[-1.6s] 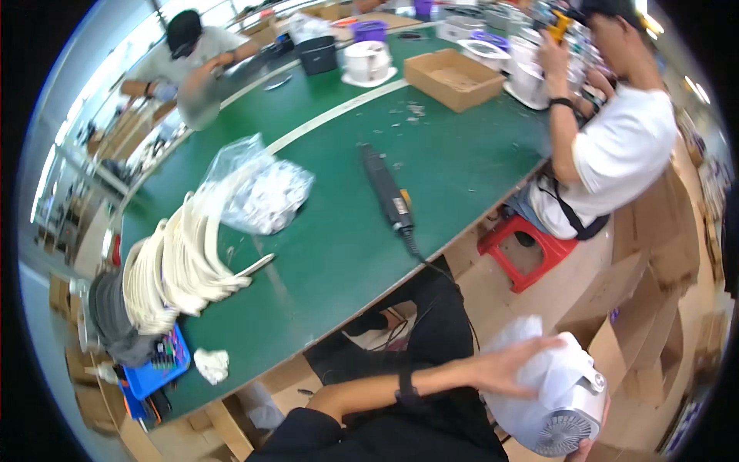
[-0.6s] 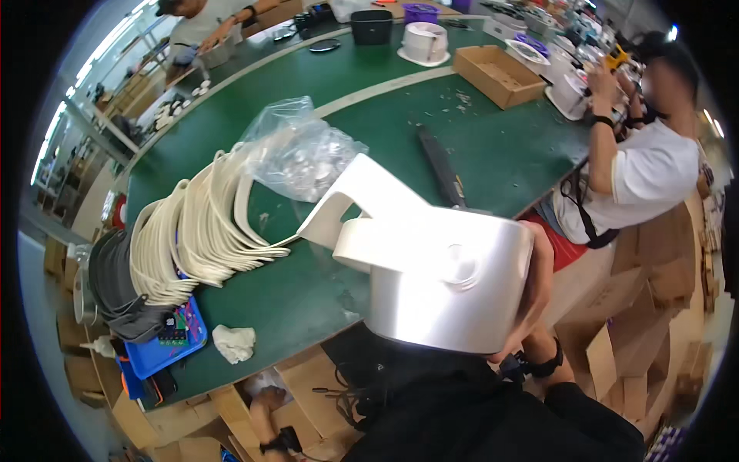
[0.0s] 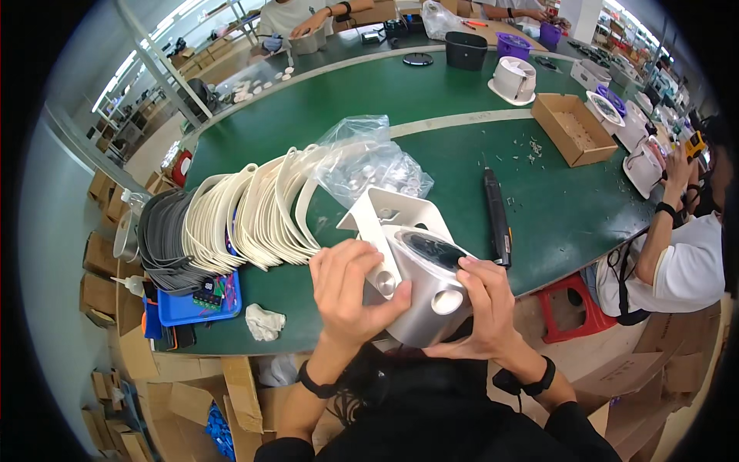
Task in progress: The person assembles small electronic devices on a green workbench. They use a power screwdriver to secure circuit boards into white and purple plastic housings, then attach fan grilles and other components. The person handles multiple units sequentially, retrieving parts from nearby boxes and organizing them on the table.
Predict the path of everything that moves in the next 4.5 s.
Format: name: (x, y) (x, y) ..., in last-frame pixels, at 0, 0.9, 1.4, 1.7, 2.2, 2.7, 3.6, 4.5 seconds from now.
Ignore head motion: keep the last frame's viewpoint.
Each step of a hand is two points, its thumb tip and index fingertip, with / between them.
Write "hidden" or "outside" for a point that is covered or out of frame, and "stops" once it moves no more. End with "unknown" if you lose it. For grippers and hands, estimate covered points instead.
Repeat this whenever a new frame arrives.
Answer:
silver fan with white stand: (427, 283) (474, 252) (504, 192) (465, 213) (461, 198) (483, 227) (446, 252) (424, 83)
cream handle strap: (381, 268) (355, 224) (396, 111) (337, 91) (358, 152) (321, 98) (363, 125) (305, 69)
left hand: (407, 277)/(378, 260) (323, 177)/(320, 200) (362, 202)/(387, 217) (420, 209)/(431, 199) (430, 205)/(446, 193) (340, 175)/(353, 191) (322, 155)/(330, 176) (256, 108)/(270, 125)
right hand: (424, 340)/(456, 275) (477, 314)/(539, 222) (557, 219)/(532, 192) (477, 290)/(542, 208) (468, 296)/(542, 213) (530, 279)/(525, 218) (480, 292)/(495, 220) (447, 59)/(449, 74)

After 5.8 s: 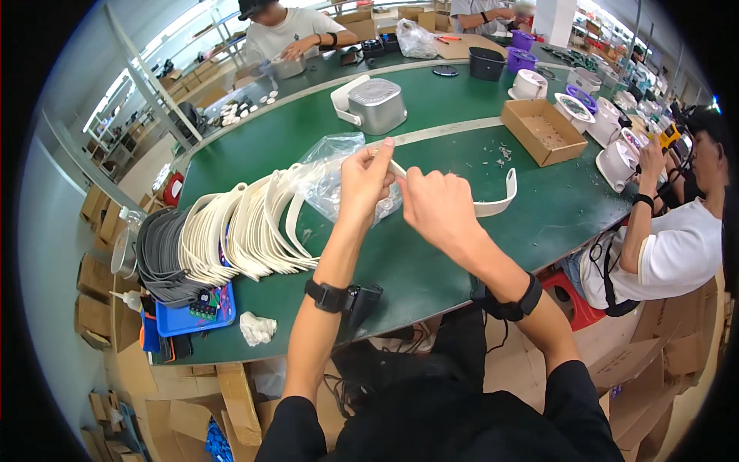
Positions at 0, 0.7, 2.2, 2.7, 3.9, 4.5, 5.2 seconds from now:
cream handle strap: (476, 208) (460, 186) (183, 225) (158, 226) (166, 233) stops
clear bag of round caps: (333, 176) (333, 176) (333, 176) (333, 176) (377, 176) stops
left hand: (386, 142)/(386, 160) (297, 142)/(301, 140) (188, 240)/(173, 240) (153, 248)/(149, 246) (282, 203)/(262, 182) (280, 209)/(280, 196) (256, 229)/(234, 217)
right hand: (396, 185)/(416, 193) (446, 186)/(469, 201) (372, 246)/(350, 219) (373, 244)/(351, 218) (358, 224)/(365, 211) (302, 211)/(315, 213) (269, 238)/(278, 238)

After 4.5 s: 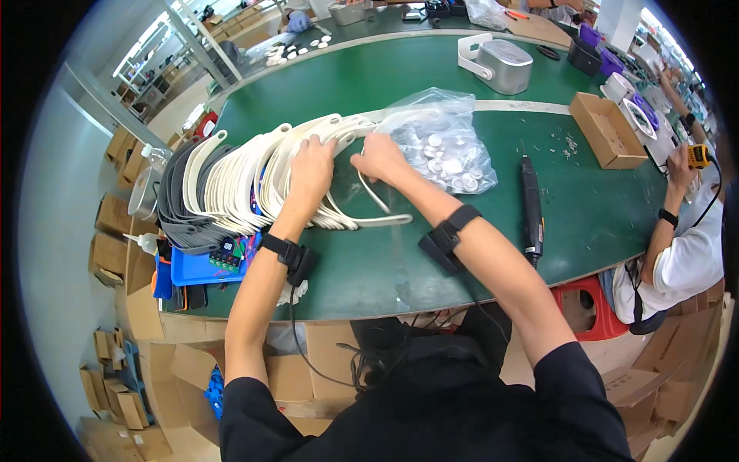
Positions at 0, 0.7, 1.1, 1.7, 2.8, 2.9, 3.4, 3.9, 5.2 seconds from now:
stack of cream handle straps: (303, 173) (292, 180) (295, 179) (294, 184) (323, 178) (323, 177) (317, 171) (291, 171) (291, 171)
left hand: (328, 157)/(329, 143) (297, 175)/(273, 160) (294, 153)/(289, 135) (292, 153)/(292, 146) (316, 141)/(309, 133) (318, 141)/(310, 132) (299, 156)/(303, 151) (447, 371)/(448, 355) (513, 311)/(511, 308)
right hand: (353, 162)/(366, 167) (311, 187)/(320, 188) (316, 184)/(331, 180) (316, 162)/(309, 147) (338, 180)/(340, 156) (338, 181)/(341, 157) (325, 194)/(328, 182) (448, 356)/(437, 327) outside

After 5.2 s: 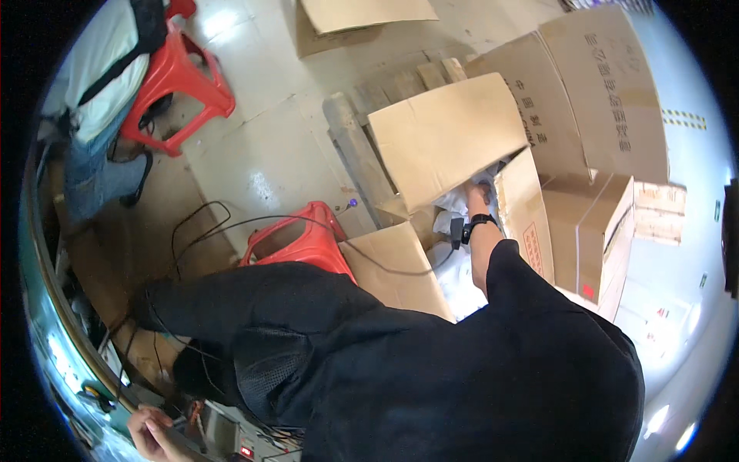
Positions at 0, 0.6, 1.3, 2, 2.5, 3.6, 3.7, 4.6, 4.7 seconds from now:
silver fan with white stand: hidden (470, 190) (253, 406) (222, 385) outside (206, 446) (204, 446) outside outside
white wrapping bag: hidden (464, 207) (237, 381) (364, 406) hidden hidden hidden hidden (324, 437)
cream handle strap: hidden hidden hidden (190, 375) hidden hidden (201, 455) (240, 456) (247, 447)
left hand: (143, 413)/(144, 405) (229, 366)/(223, 354) (267, 451)/(243, 427) (365, 433)/(363, 428) (328, 448)/(323, 442) (212, 451)/(226, 452) (205, 458)/(220, 451) (202, 458)/(218, 458) (216, 455)/(231, 454)
right hand: (464, 180)/(486, 184) (499, 203)/(494, 145) (200, 367)/(172, 320) (177, 390)/(161, 343) outside (241, 439)/(200, 461) (238, 440)/(196, 460) outside outside

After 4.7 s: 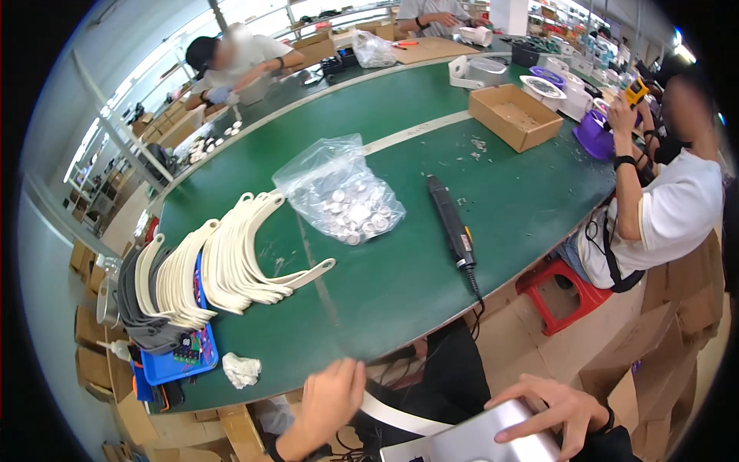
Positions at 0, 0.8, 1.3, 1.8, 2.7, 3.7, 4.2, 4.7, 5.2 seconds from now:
silver fan with white stand: (491, 439) (520, 397) (461, 432) (489, 426) (464, 394) (477, 401) (498, 387) (478, 401) (462, 418)
cream handle strap: (398, 418) (429, 352) (343, 431) hidden hidden (397, 446) outside outside (213, 127)
left hand: (363, 365)/(355, 377) (306, 133)/(304, 135) (369, 384)/(425, 389) (449, 384)/(469, 373) (450, 427)/(414, 370) (421, 417)/(415, 400) (262, 426)/(279, 430) (247, 419)/(274, 421) (300, 130)/(306, 135)
right hand: outside/(498, 438) (552, 437)/(551, 371) outside (545, 431)/(487, 441) (483, 445)/(515, 351) (501, 432)/(508, 366) (528, 420)/(534, 326) (514, 439)/(505, 360) (493, 453)/(482, 386)

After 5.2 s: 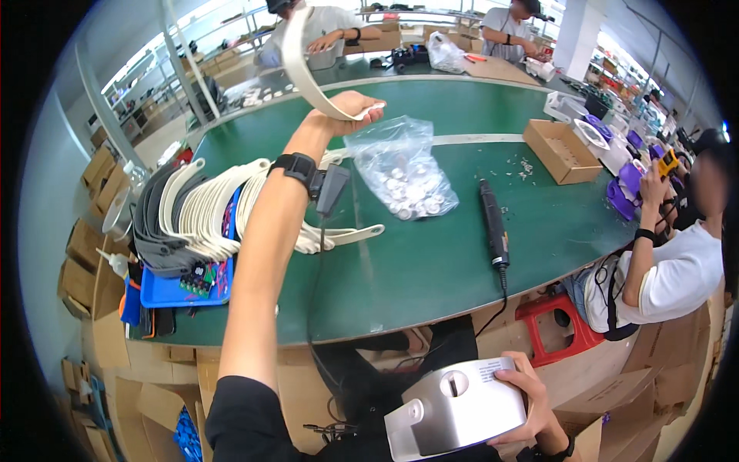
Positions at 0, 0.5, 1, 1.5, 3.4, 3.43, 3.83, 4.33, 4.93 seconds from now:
silver fan with white stand: (468, 404) (486, 408) (482, 400) (478, 394) (478, 360) (479, 354) (445, 268) (338, 83) (307, 128)
cream handle strap: (298, 72) (297, 72) (310, 208) (296, 205) (193, 185) (192, 185) hidden hidden hidden
left hand: (380, 102)/(384, 108) (360, 89)/(366, 99) (318, 170)/(306, 143) (302, 196)/(302, 167) (190, 196)/(182, 183) (188, 198)/(178, 184) (406, 229)/(401, 193) (291, 75)/(294, 66) (321, 96)/(316, 80)
right hand: (486, 446)/(495, 375) (505, 446)/(524, 377) (503, 436)/(519, 369) (495, 434)/(510, 365) (504, 401)/(520, 323) (507, 398)/(524, 318) (478, 317)/(472, 329) (467, 185)/(455, 146) (512, 261)/(497, 235)

